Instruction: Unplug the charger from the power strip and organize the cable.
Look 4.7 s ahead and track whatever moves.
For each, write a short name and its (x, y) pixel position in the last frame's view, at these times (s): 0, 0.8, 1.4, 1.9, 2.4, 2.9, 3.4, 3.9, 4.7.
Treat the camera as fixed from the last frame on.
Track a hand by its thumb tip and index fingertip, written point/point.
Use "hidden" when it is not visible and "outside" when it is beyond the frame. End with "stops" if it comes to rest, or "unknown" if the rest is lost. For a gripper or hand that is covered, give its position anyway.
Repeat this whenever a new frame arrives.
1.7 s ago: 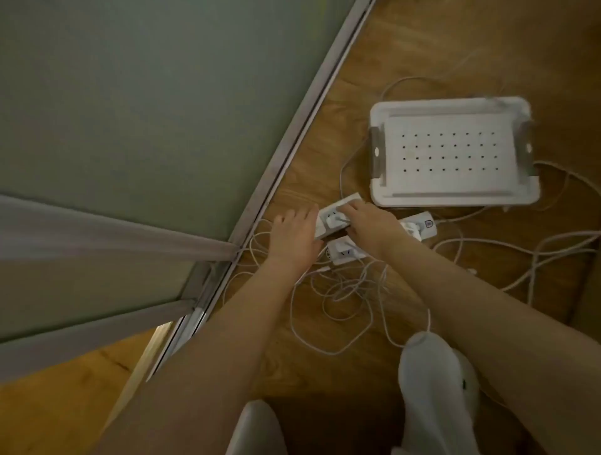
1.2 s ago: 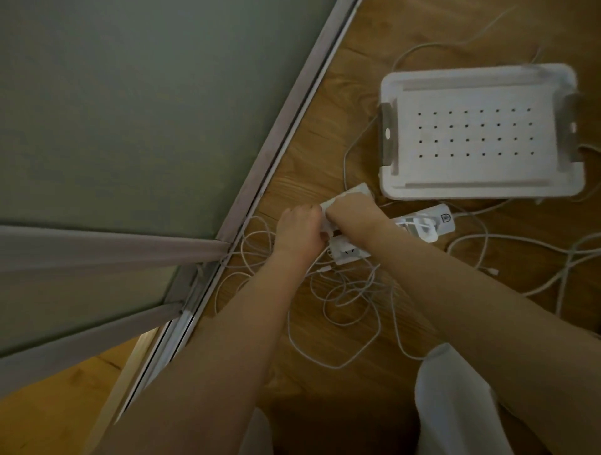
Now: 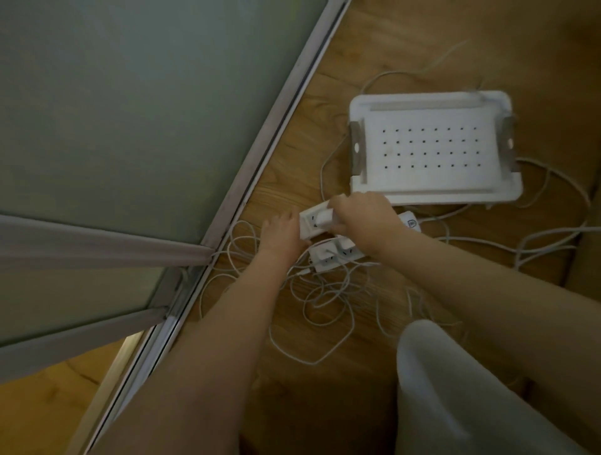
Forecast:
white charger with cable: (325, 219) (257, 27) outside outside outside outside hidden outside hidden
left hand: (311, 237)/(297, 210) outside/(324, 30) unknown
right hand: (323, 218)/(331, 201) (358, 152)/(347, 106) (439, 414)/(497, 406) unknown

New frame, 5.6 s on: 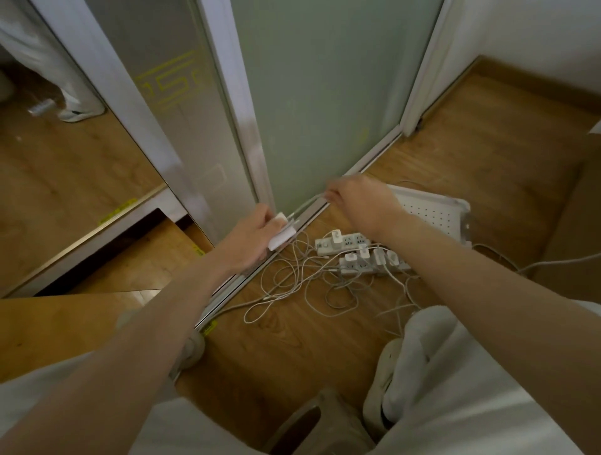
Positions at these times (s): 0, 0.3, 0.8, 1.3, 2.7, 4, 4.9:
white charger with cable: (281, 233) (269, 224) (273, 228) (291, 270) (277, 237) (287, 257) (278, 265)
left hand: (284, 218)/(280, 228) (266, 209)/(264, 216) (268, 225)/(284, 220) (293, 248)/(305, 262) (272, 228)/(280, 233) (292, 253)/(286, 254) (274, 241)/(297, 260)
right hand: (324, 186)/(331, 194) (300, 213)/(300, 226) (287, 279)/(277, 277) (323, 265)/(318, 267) (288, 285)/(275, 274) (311, 263)/(314, 273) (319, 280)/(323, 291)

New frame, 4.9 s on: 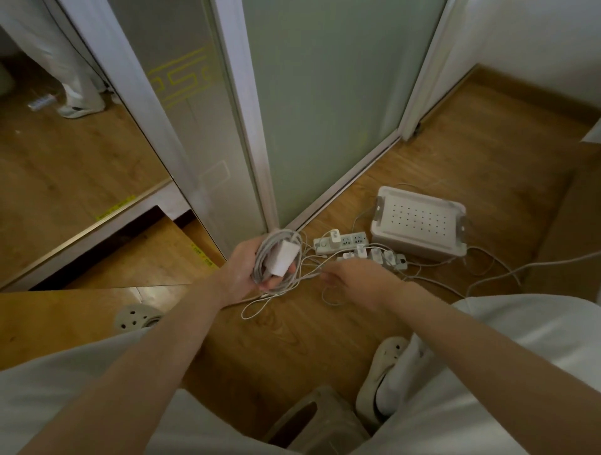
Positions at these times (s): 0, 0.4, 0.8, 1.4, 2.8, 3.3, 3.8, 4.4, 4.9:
white charger with cable: (281, 258) (281, 272) (270, 253) (273, 234) (282, 274) (283, 246) (289, 273) (290, 269) (294, 263)
left hand: (278, 234)/(299, 252) (282, 254)/(278, 263) (267, 240)/(263, 247) (265, 228)/(282, 219) (277, 258)/(276, 264) (273, 237)/(287, 235) (295, 244)/(308, 266) (288, 251)/(283, 259) (303, 250)/(306, 252)
right hand: (320, 273)/(323, 284) (318, 255)/(316, 261) (291, 270)/(292, 276) (288, 294)/(283, 302) (312, 269)/(308, 277) (312, 307)/(287, 284) (333, 272)/(329, 283) (314, 264)/(308, 271) (311, 280)/(305, 289)

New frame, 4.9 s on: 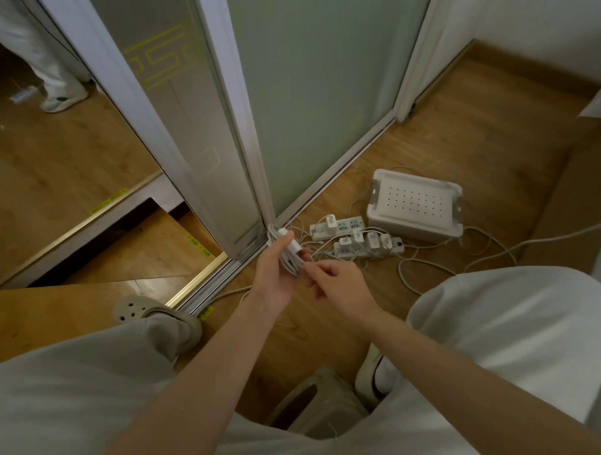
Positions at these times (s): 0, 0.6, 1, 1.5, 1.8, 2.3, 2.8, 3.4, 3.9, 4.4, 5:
white charger with cable: (288, 248) (292, 240) (301, 258) (298, 263) (300, 260) (314, 271) (337, 275) (322, 286) (312, 286) (308, 280) (318, 272)
left hand: (296, 234)/(300, 236) (303, 246)/(309, 230) (298, 241)/(294, 234) (296, 240)/(302, 245) (293, 238)/(303, 239) (313, 249)/(320, 254) (332, 252)/(339, 260) (317, 261)/(321, 272) (320, 262)/(315, 270) (308, 261)/(300, 254) (333, 281)/(319, 242)
right hand: (305, 264)/(300, 273) (305, 262)/(297, 261) (328, 261)/(324, 266) (335, 265)/(326, 261) (328, 263)/(322, 263) (333, 277)/(321, 259) (358, 276)/(346, 260) (348, 279)/(337, 259) (330, 285)/(330, 282) (336, 267)/(335, 265) (338, 279)/(340, 281)

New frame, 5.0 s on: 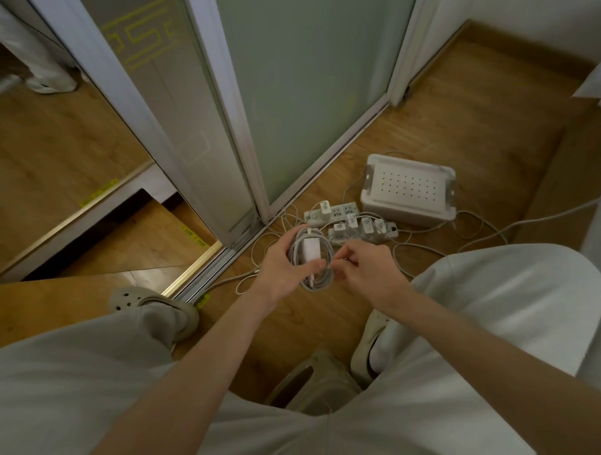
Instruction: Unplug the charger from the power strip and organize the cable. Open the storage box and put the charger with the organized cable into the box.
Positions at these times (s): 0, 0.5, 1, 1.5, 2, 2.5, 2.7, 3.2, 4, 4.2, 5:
white charger with cable: (311, 255) (310, 255) (344, 200) (415, 153) (421, 183) (409, 185) (409, 185) (409, 185) (414, 188) (417, 189) (419, 189)
left hand: (326, 263)/(311, 225) (325, 263)/(312, 227) (349, 217)/(337, 175) (413, 155)/(406, 131) (377, 182)/(372, 176) (372, 176)/(364, 168) (363, 178)/(361, 175) (370, 171)/(368, 164) (422, 185)/(415, 183) (421, 184)/(416, 183) (423, 183)/(420, 181)
right hand: (331, 261)/(332, 263) (327, 253)/(335, 236) (331, 185)/(335, 187) (403, 135)/(415, 140) (410, 180)/(427, 174) (397, 191)/(415, 168) (398, 189)/(414, 174) (397, 191)/(419, 170) (403, 197)/(426, 171) (419, 185)/(440, 168) (449, 188)/(451, 177)

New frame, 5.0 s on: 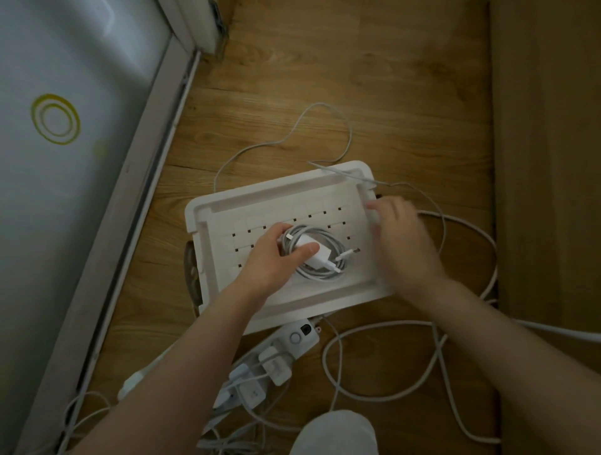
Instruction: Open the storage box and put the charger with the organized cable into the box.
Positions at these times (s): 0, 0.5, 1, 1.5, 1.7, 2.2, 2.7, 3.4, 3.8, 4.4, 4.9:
white charger with cable: (314, 252) (319, 246) (331, 213) (324, 140) (306, 127) (316, 108) (310, 232) (277, 215) (268, 228) (258, 229) (244, 252)
white perforated box lid: (291, 244) (291, 244) (299, 214) (308, 164) (303, 175) (206, 117) (187, 181) (180, 197) stops
left hand: (315, 239)/(308, 229) (327, 251)/(303, 226) (302, 283)/(302, 265) (257, 213)/(284, 181) (256, 234)/(282, 207) (198, 183)/(212, 168) (207, 200)/(195, 188) (231, 246)/(221, 233) (231, 251)/(222, 229) (221, 261)/(224, 235) (165, 436)/(176, 402)
right hand: (371, 223)/(364, 194) (311, 273)/(323, 213) (313, 241)/(339, 177) (297, 176)/(337, 99) (281, 168)/(321, 83) (286, 141)/(326, 69) (293, 253)/(312, 213) (262, 232)/(288, 206) (254, 245)/(282, 207) (249, 239)/(258, 202) (214, 401)/(203, 366)

